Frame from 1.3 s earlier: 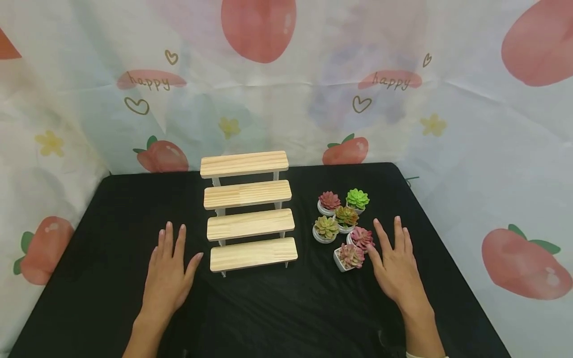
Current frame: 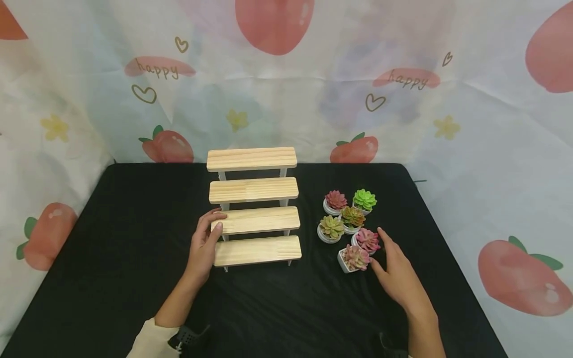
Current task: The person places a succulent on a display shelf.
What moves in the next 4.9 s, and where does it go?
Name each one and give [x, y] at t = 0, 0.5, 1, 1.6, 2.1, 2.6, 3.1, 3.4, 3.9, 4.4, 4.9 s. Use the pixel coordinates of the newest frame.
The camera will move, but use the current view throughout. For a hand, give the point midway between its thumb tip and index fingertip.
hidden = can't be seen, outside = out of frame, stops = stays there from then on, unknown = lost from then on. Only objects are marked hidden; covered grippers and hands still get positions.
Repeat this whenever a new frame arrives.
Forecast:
pink succulent in round white pot: [365, 242] [365, 242] [365, 242] [366, 242] [376, 237] [375, 221] [358, 208] [339, 202] [323, 190] [300, 171] [283, 160]
right hand: [384, 243] [382, 244] [380, 242] [379, 242] [386, 237] [385, 221] [368, 208] [351, 203] [333, 191] [310, 172] [294, 162]

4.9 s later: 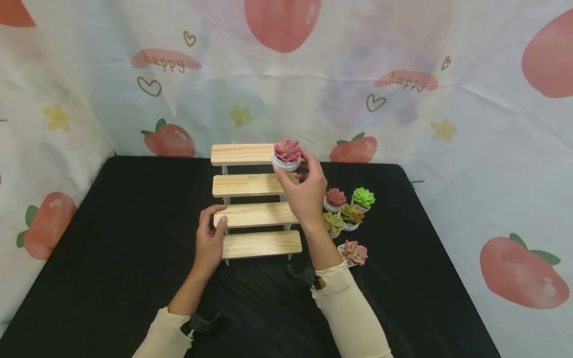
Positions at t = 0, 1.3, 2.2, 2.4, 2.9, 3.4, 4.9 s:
pink succulent in round white pot: [286, 155] [252, 144] [242, 144] stops
right hand: [297, 158] [261, 147] [253, 145] stops

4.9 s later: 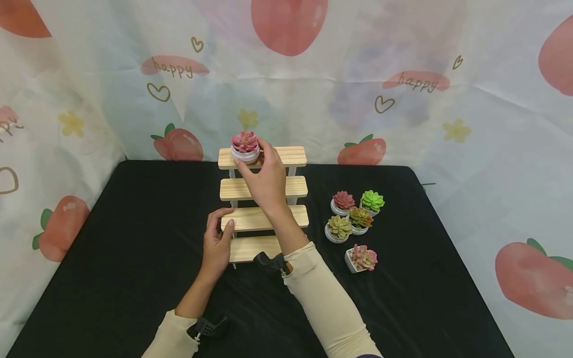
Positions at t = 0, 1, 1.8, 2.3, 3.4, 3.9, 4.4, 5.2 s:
right hand: [257, 150] [274, 163] [315, 197] [330, 212] [355, 243] [364, 250] [369, 256] [372, 257]

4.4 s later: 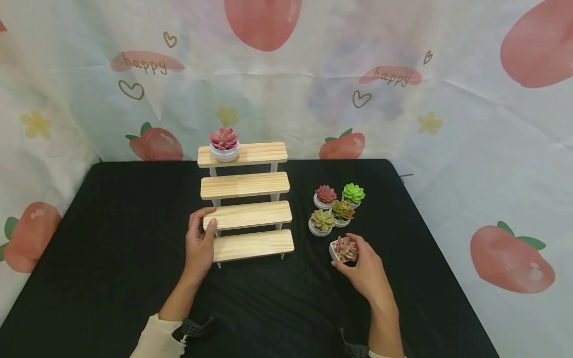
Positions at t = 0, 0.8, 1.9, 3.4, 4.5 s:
pink-green succulent in square white pot: [344, 250] [344, 250] [350, 248] [346, 214] [311, 192]
right hand: [351, 247] [354, 249] [358, 248] [354, 215] [322, 192]

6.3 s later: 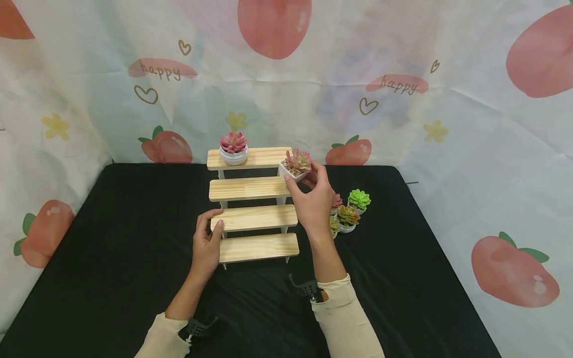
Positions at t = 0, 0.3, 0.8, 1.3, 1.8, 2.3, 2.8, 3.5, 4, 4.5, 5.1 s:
pink-green succulent in square white pot: [295, 166] [294, 162] [290, 158] [287, 155] [286, 153] [283, 150] [281, 148] stops
right hand: [307, 168] [306, 164] [302, 160] [298, 157] [298, 155] [294, 152] [293, 150] [292, 147] [291, 147] [291, 147] [297, 152]

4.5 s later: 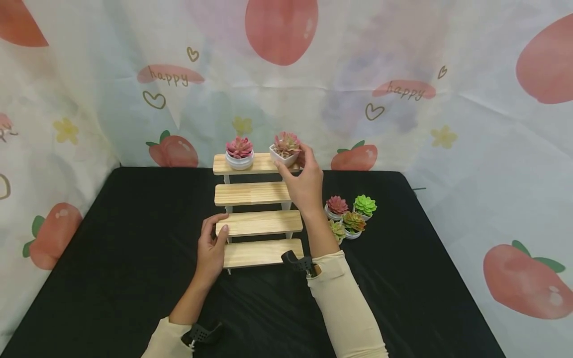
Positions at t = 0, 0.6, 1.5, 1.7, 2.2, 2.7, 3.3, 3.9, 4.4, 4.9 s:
right hand: [297, 152] [302, 157] [316, 184] [320, 189] [333, 200] [337, 208] [339, 219] [361, 227] [365, 225] [362, 222]

